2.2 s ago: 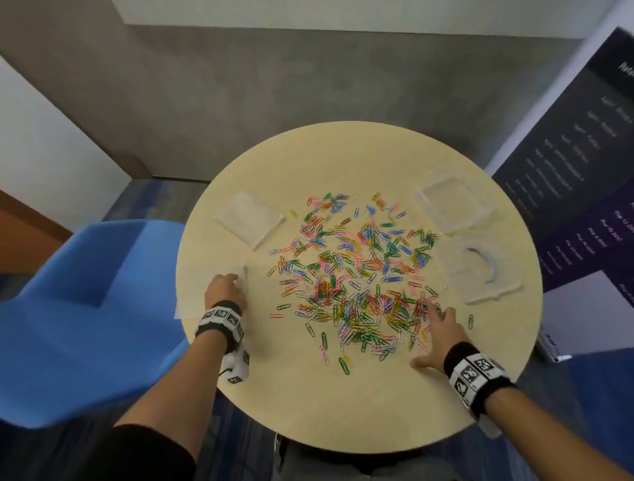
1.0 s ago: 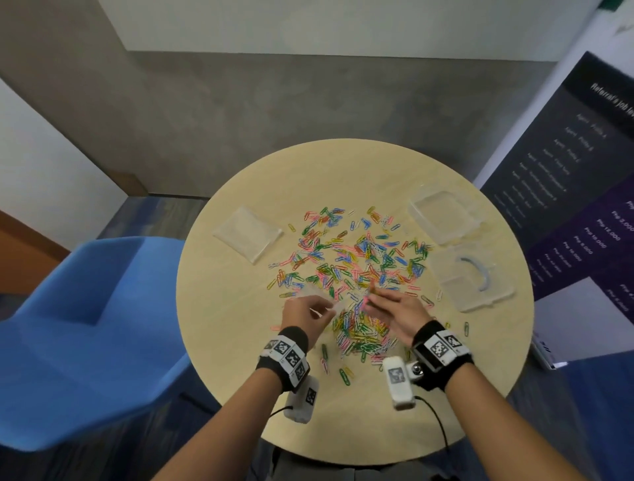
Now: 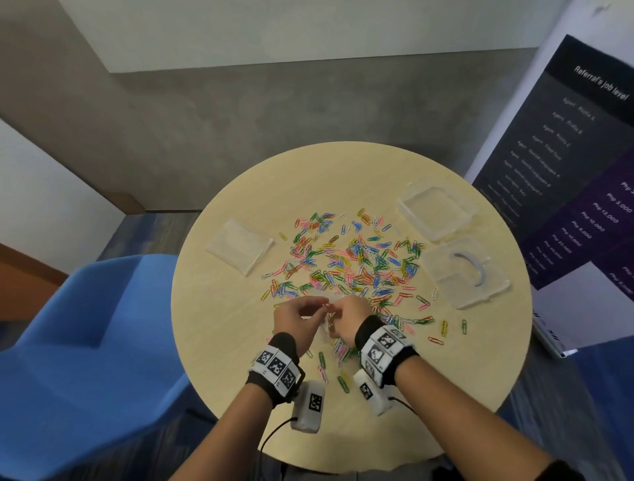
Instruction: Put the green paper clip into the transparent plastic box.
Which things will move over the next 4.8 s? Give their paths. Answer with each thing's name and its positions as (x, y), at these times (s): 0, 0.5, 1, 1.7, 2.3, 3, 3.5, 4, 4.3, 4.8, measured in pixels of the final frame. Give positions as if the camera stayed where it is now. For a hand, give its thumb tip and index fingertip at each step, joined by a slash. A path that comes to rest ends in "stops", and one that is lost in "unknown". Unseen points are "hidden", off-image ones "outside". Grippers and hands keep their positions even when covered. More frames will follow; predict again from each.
small clear plastic bag: (328, 322) (314, 308) (296, 300) (328, 310) (327, 317) (315, 308) (245, 306) (276, 326) (295, 327) (297, 334)
left hand: (325, 310)/(329, 302) (309, 295)/(311, 287) (284, 292)/(287, 288) (327, 298)/(327, 290) (318, 299)/(323, 288) (306, 299)/(309, 288) (228, 304)/(230, 289) (267, 325)/(268, 315) (291, 321)/(292, 310) (290, 319)/(292, 308)
right hand: (334, 323)/(329, 315) (359, 298)/(353, 292) (364, 325)/(361, 304) (342, 290)/(340, 281) (341, 303)/(332, 295) (324, 296)/(320, 290) (335, 352)/(343, 306) (336, 321)/(335, 318) (299, 317)/(294, 311) (302, 322)/(292, 312)

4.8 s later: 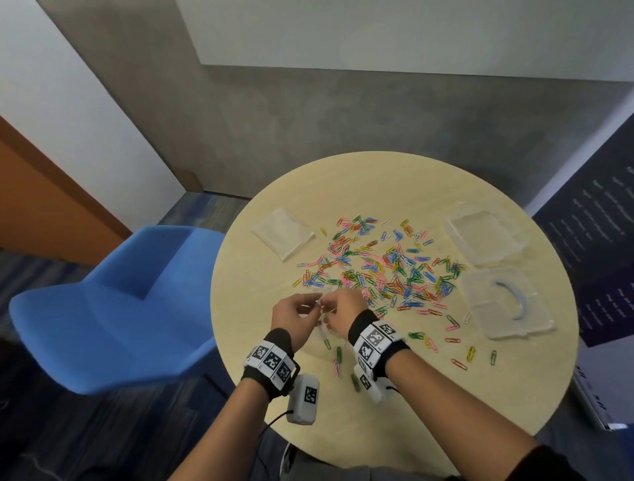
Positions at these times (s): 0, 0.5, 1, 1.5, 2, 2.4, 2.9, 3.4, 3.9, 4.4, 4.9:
small clear plastic bag: (321, 322) (322, 307) (312, 318) (302, 321) (315, 314) (322, 319) (320, 313) (297, 306) (294, 307) (301, 310) (316, 306)
left hand: (318, 306)/(321, 297) (314, 304)/(317, 294) (303, 317)/(308, 307) (295, 322)/(299, 311) (309, 315)/(311, 304) (316, 310)/(319, 299) (314, 302)/(315, 290) (284, 298)/(287, 288) (283, 299)/(284, 288) (296, 300)/(299, 290) (314, 299)/(315, 285)
right hand: (328, 312)/(320, 301) (468, 348)/(468, 336) (389, 371)/(404, 339) (349, 361)/(360, 321) (357, 325)/(359, 319) (324, 308)/(324, 298) (323, 307)/(323, 290) (357, 384)/(373, 323) (335, 338)/(340, 297) (357, 306)/(355, 302) (324, 297)/(322, 289)

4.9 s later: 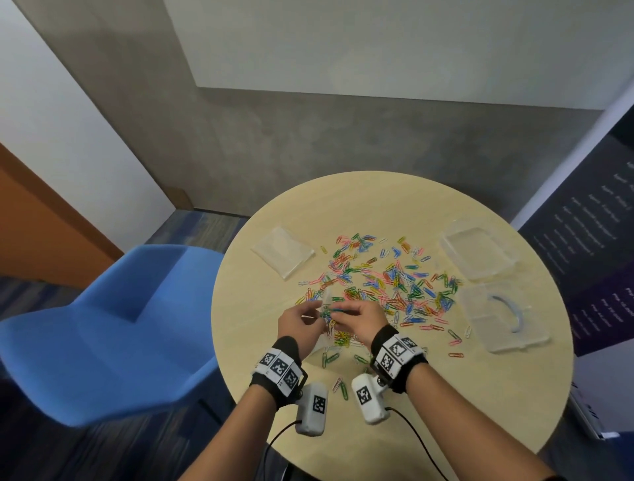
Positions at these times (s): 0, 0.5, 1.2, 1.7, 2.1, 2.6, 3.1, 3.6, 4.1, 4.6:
small clear plastic bag: (324, 325) (327, 334) (302, 322) (285, 327) (302, 329) (325, 337) (332, 338) (318, 326) (313, 327) (327, 327)
left hand: (322, 318)/(322, 304) (323, 322)/(325, 307) (286, 313)/(289, 302) (273, 322)/(276, 307) (298, 327)/(305, 312) (325, 322)/(330, 312) (328, 318)/(331, 306) (312, 313)/(317, 302) (307, 312)/(309, 303) (325, 318)/(324, 306)
right hand: (333, 315)/(330, 307) (335, 321)/(322, 320) (338, 365)/(339, 358) (351, 347)/(329, 329) (372, 327)/(363, 326) (328, 310)/(326, 301) (339, 323)/(335, 308) (386, 356)/(400, 314) (360, 339)/(361, 320) (374, 314)/(372, 310)

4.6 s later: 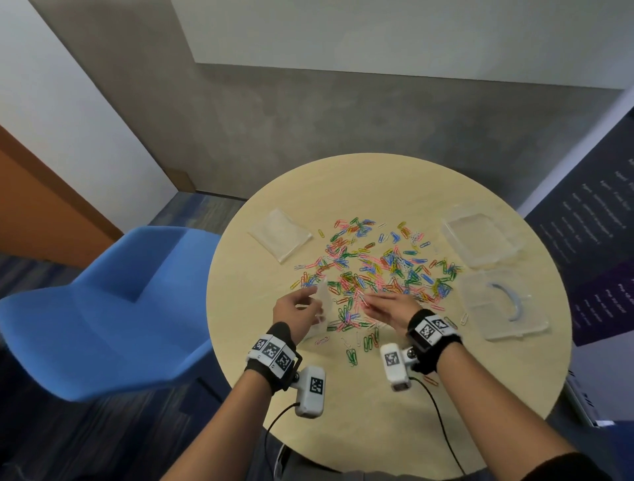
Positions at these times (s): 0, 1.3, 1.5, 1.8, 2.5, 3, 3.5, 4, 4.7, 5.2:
small clear plastic bag: (319, 311) (292, 310) (297, 317) (297, 319) (324, 309) (345, 300) (334, 301) (335, 304) (319, 314) (313, 313)
left hand: (316, 302)/(317, 290) (278, 301)/(281, 288) (287, 305)/(289, 294) (289, 309)/(293, 298) (321, 299)/(322, 287) (339, 288)/(341, 278) (329, 288)/(332, 278) (329, 293)/(333, 281) (318, 294)/(321, 288) (312, 297)/(314, 291)
right hand: (367, 299)/(365, 296) (398, 383)/(431, 335) (361, 352)/(389, 318) (335, 331)/(340, 312) (335, 294)/(334, 288) (366, 275)/(358, 274) (410, 274)/(431, 261) (400, 290)/(402, 287) (331, 290)/(326, 286) (347, 289)/(337, 279)

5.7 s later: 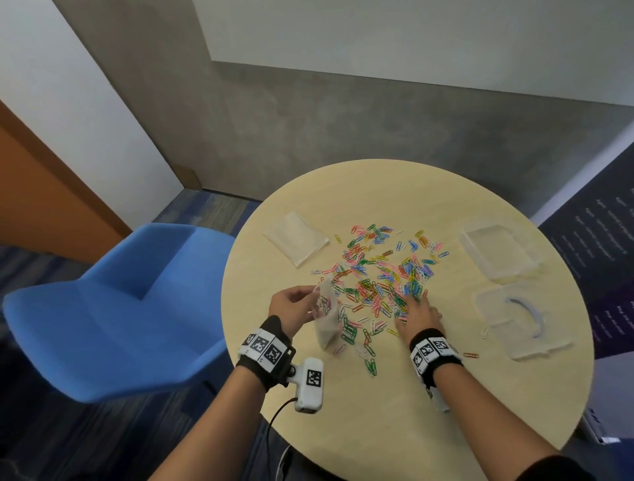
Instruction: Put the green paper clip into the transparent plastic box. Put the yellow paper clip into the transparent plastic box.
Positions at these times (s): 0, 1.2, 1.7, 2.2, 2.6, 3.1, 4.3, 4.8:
small clear plastic bag: (327, 313) (346, 328) (338, 315) (312, 308) (293, 319) (333, 320) stops
left hand: (318, 292)/(320, 294) (352, 297)/(351, 297) (329, 292)/(330, 290) (298, 288)/(300, 287) (288, 297)/(289, 295) (334, 303)/(333, 300) (321, 294)/(322, 289) (328, 297)/(329, 292)
right hand: (398, 318)/(411, 295) (361, 306)/(348, 298) (432, 392)/(455, 347) (342, 366)/(358, 315) (350, 336)/(343, 328) (370, 289)/(366, 283) (381, 333)/(402, 299) (397, 312)/(398, 308)

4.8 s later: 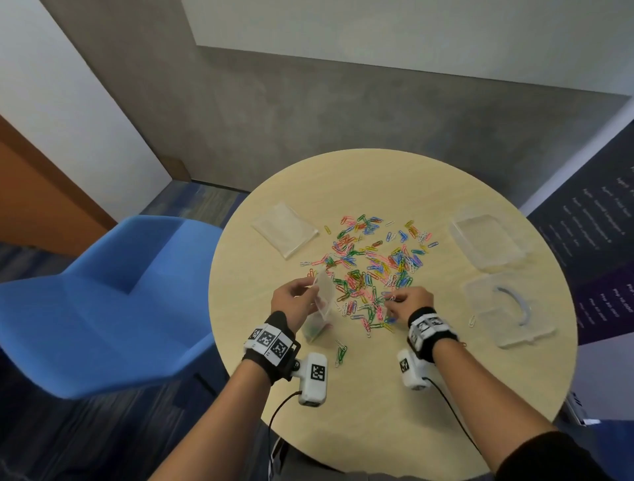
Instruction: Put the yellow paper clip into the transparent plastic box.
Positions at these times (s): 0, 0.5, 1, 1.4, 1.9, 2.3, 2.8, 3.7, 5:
small clear plastic bag: (319, 307) (340, 314) (331, 305) (318, 306) (316, 315) (325, 316) (342, 315) (348, 311) (297, 313)
left hand: (315, 288)/(317, 283) (344, 291)/(346, 288) (324, 289)/(326, 282) (308, 291)/(308, 284) (304, 301)/(304, 294) (320, 301)/(323, 294) (347, 297)/(343, 291) (347, 295)/(352, 288) (288, 296)/(291, 288)
right hand: (385, 303)/(386, 299) (347, 295)/(350, 300) (362, 282)/(353, 277) (407, 345)/(445, 319) (346, 320)/(358, 290) (379, 308)/(378, 306) (354, 299)/(352, 290) (442, 329)/(456, 313) (362, 300)/(357, 298)

